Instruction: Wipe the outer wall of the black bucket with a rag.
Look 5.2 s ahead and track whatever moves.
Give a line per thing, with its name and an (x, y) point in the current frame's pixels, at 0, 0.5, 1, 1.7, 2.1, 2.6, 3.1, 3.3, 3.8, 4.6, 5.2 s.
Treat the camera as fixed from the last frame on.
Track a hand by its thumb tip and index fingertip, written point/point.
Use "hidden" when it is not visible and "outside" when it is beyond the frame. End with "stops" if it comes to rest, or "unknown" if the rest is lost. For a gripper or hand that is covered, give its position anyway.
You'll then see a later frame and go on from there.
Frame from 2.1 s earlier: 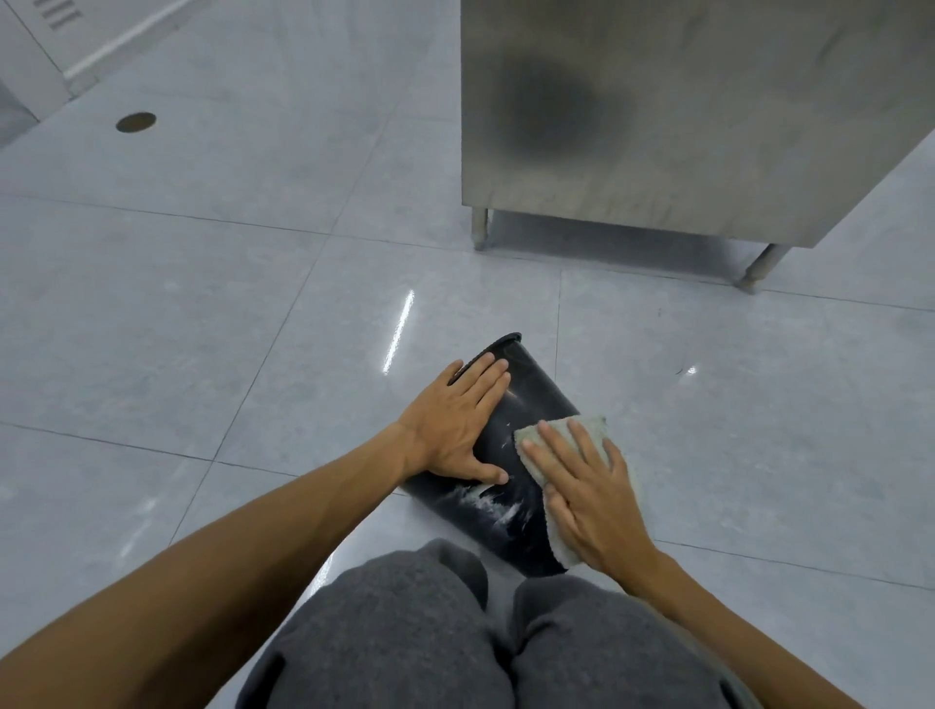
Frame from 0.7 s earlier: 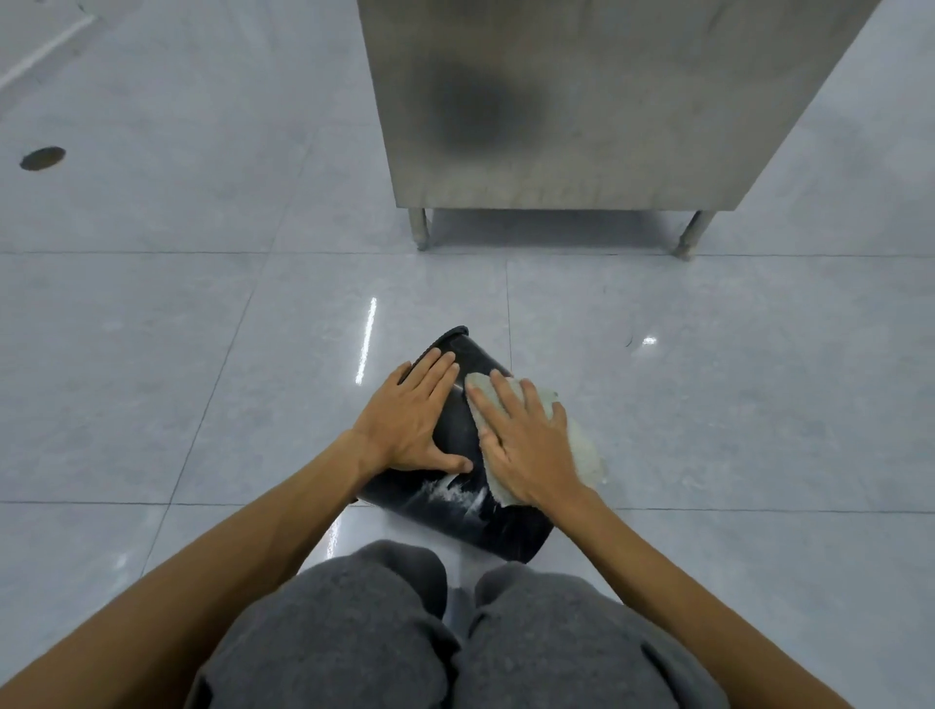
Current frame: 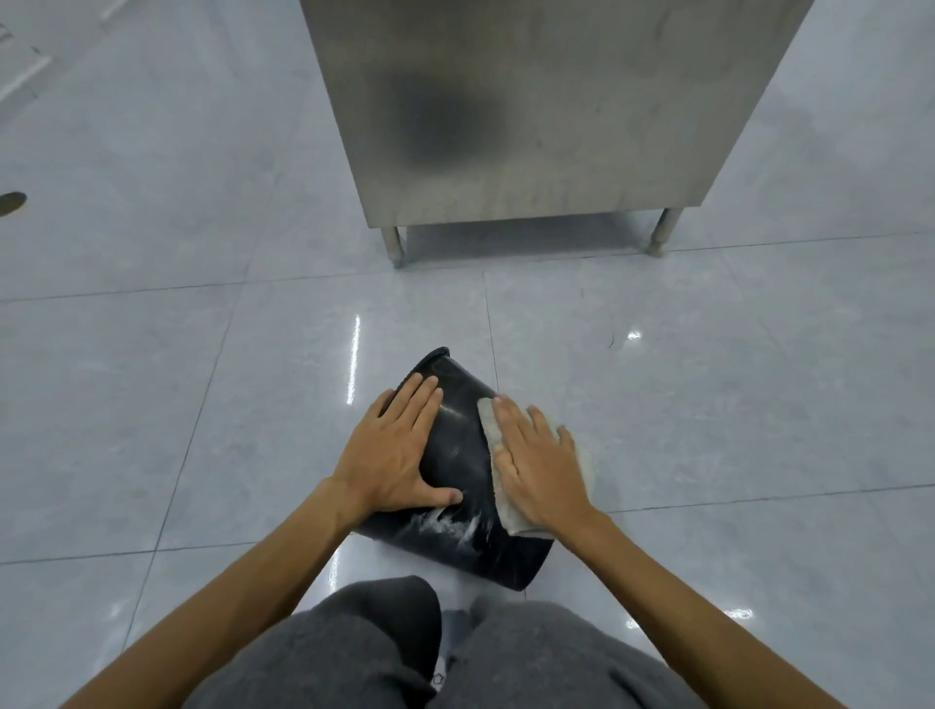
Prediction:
black bucket: (459, 471) (456, 476) (470, 491) (457, 471) (459, 474) (452, 473) (454, 474) (453, 471) (461, 490) (463, 489) (447, 470)
pale gray rag: (529, 465) (524, 443) (531, 446) (520, 446) (514, 429) (508, 440) (511, 442) (505, 440) (501, 430) (501, 431) (507, 456)
left hand: (466, 494)/(435, 392) (482, 467)/(436, 371) (477, 508)/(429, 411) (424, 522)/(428, 383) (423, 545)/(422, 400) (422, 535)/(423, 393) (422, 540)/(423, 397) (422, 539)/(419, 395) (428, 572)/(419, 428) (431, 566)/(420, 431) (407, 509)/(436, 382)
right hand: (497, 441)/(499, 399) (483, 414)/(474, 384) (490, 417)/(473, 401) (470, 451)/(469, 406) (464, 396)/(459, 384) (463, 412)/(463, 387) (466, 408)/(471, 386) (460, 423)/(462, 395) (446, 392)/(445, 416) (448, 392)/(449, 419) (464, 432)/(470, 399)

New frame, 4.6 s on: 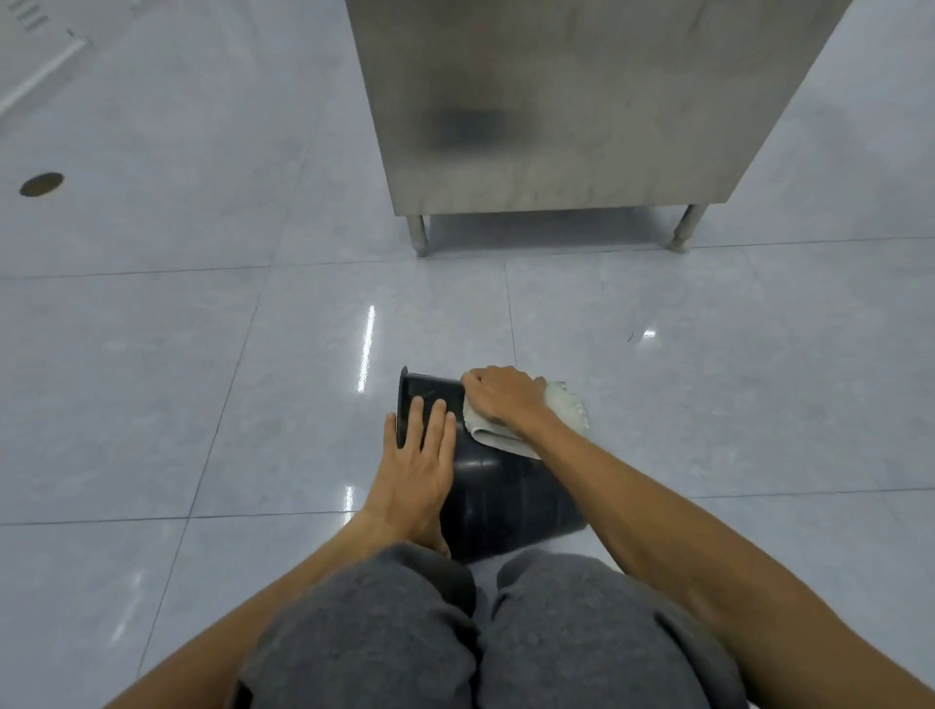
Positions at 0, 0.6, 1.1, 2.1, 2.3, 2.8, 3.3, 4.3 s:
black bucket: (488, 468) (473, 449) (482, 442) (474, 454) (476, 448) (477, 456) (479, 459) (484, 459)
pale gray rag: (524, 415) (531, 438) (536, 408) (511, 413) (503, 444) (514, 424) (523, 420) (506, 468)
left hand: (455, 538)/(448, 411) (436, 483)/(463, 366) (434, 477)/(449, 362) (437, 496)/(436, 375) (437, 488)/(438, 367) (436, 515)/(428, 383) stops
right hand: (475, 376)/(474, 402) (491, 414)/(495, 383) (501, 359)/(501, 388) (471, 372)/(472, 366) (455, 436)/(457, 395) (465, 397)/(470, 366) (465, 439)/(487, 387) (468, 434)/(484, 404)

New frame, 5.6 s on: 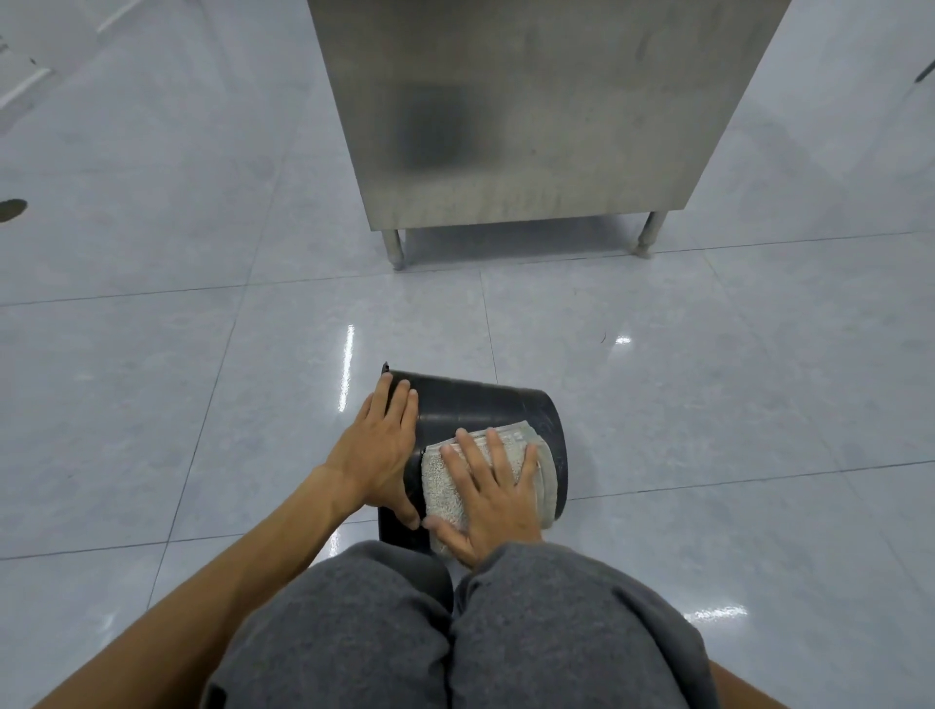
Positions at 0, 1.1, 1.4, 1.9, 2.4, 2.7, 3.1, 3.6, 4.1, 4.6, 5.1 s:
pale gray rag: (489, 482) (488, 447) (482, 458) (490, 403) (499, 470) (497, 475) (472, 433) (496, 400) (481, 474) (492, 419) (500, 452)
left hand: (429, 520)/(414, 388) (432, 506)/(411, 377) (435, 535)/(403, 411) (443, 541)/(415, 412) (411, 496)/(425, 365) (416, 519)/(406, 383) (415, 539)/(391, 401) (421, 536)/(396, 403) (417, 552)/(387, 419) (429, 549)/(396, 417) (398, 537)/(401, 398)
right hand: (429, 513)/(447, 446) (443, 450)/(451, 402) (432, 465)/(437, 418) (448, 370)/(448, 393) (453, 468)/(473, 424) (444, 482)/(456, 433) (424, 410)/(430, 380) (463, 374)/(472, 397) (434, 492)/(434, 437) (454, 386)/(453, 384) (457, 435)/(477, 399)

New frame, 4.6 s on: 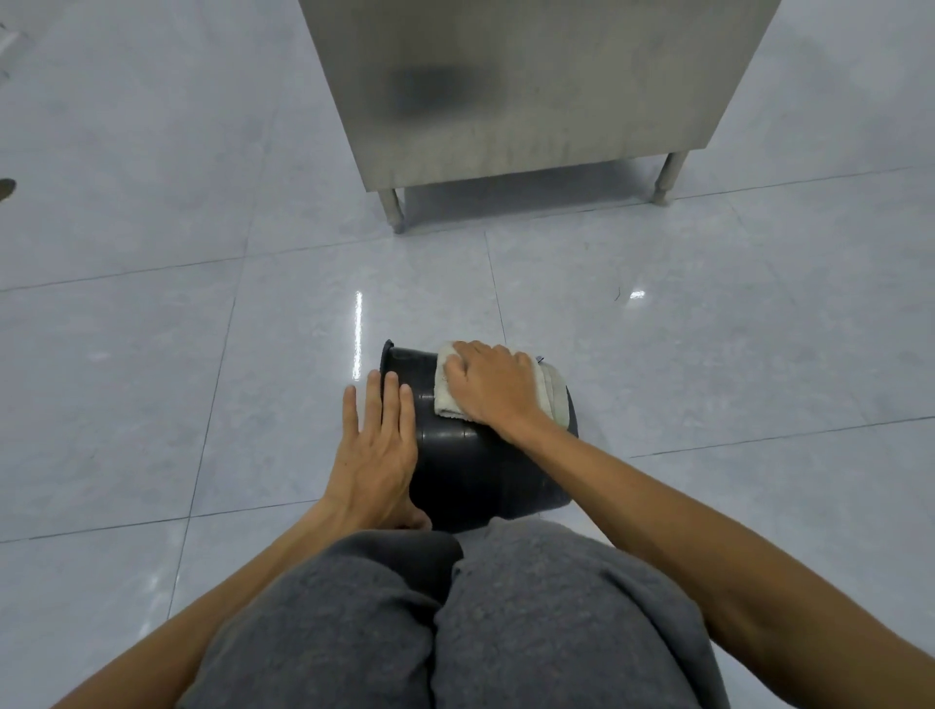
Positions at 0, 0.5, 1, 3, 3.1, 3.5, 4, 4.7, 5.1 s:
black bucket: (473, 439) (457, 437) (455, 453) hidden (461, 460) (463, 460) (463, 465) (469, 463) (459, 456)
pale gray rag: (500, 387) (509, 423) (495, 467) hidden (491, 482) (475, 418) (479, 417) (488, 390) (484, 440)
left hand: (440, 522)/(400, 390) (408, 511)/(403, 370) (416, 510)/(402, 367) unknown
right hand: (458, 356)/(458, 353) (463, 407)/(483, 368) (444, 495)/(442, 442) unknown

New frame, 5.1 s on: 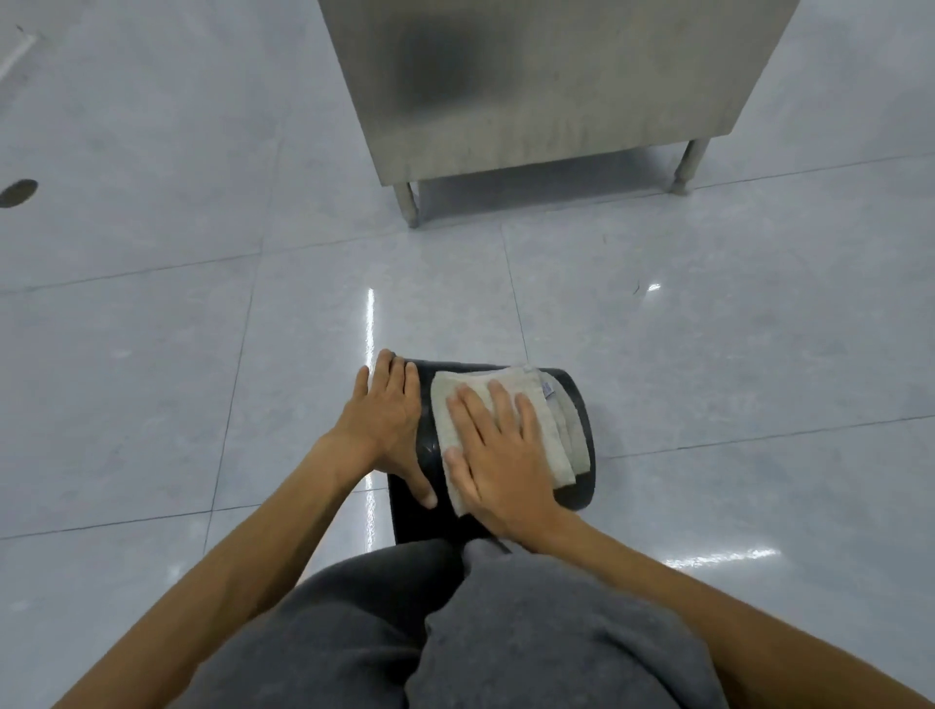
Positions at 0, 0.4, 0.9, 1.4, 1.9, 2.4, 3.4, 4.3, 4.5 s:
black bucket: (482, 450) (482, 427) (470, 424) (476, 430) (484, 430) (484, 432) (477, 428) (481, 421) (481, 420)
pale gray rag: (507, 434) (518, 407) (515, 439) (514, 442) (522, 364) (490, 399) (520, 455) (528, 382) (490, 376)
left hand: (441, 495)/(416, 361) (446, 433)/(417, 320) (450, 357)/(415, 315) (451, 379)/(403, 335) (454, 380)/(401, 335) (459, 395)/(407, 341) (477, 362)/(438, 313) (467, 373)/(416, 326) (459, 362)/(426, 322)
right hand: (450, 446)/(458, 396) (466, 407)/(480, 362) (463, 446)/(486, 402) (462, 440)/(471, 395) (490, 336)/(498, 361) (441, 407)/(426, 360) (459, 467)/(473, 415) (492, 341)/(493, 358) (435, 392)/(434, 334)

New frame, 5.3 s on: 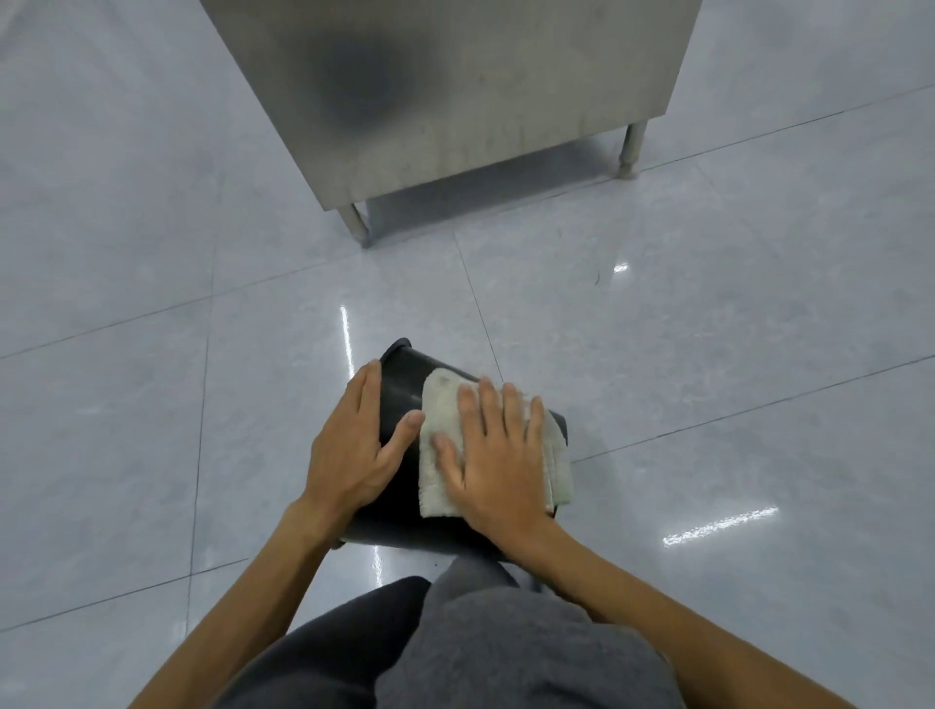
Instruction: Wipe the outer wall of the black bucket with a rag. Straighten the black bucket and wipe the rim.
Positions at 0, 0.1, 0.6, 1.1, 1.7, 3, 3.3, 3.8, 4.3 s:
black bucket: (447, 459) (443, 469) (441, 463) (443, 470) (445, 467) (451, 457) (396, 397) (389, 384) (390, 384)
pale gray rag: (492, 444) (487, 473) (482, 474) (491, 404) (486, 396) (510, 356) (514, 331) (477, 325) (479, 353)
left hand: (419, 407)/(377, 354) (426, 400)/(387, 348) (434, 402)/(382, 358) (429, 408)/(375, 365) (422, 407)/(379, 366) (415, 381)/(409, 378) (455, 371)/(441, 359) (470, 419)/(465, 404) (480, 456)/(448, 445)
right hand: (440, 434)/(470, 390) (437, 467)/(460, 416) (419, 486)/(432, 427) (465, 368)/(474, 388) (454, 365)/(468, 386) (522, 312)/(496, 318) (562, 283)/(500, 295) (454, 296)/(461, 273) (474, 363)/(470, 326)

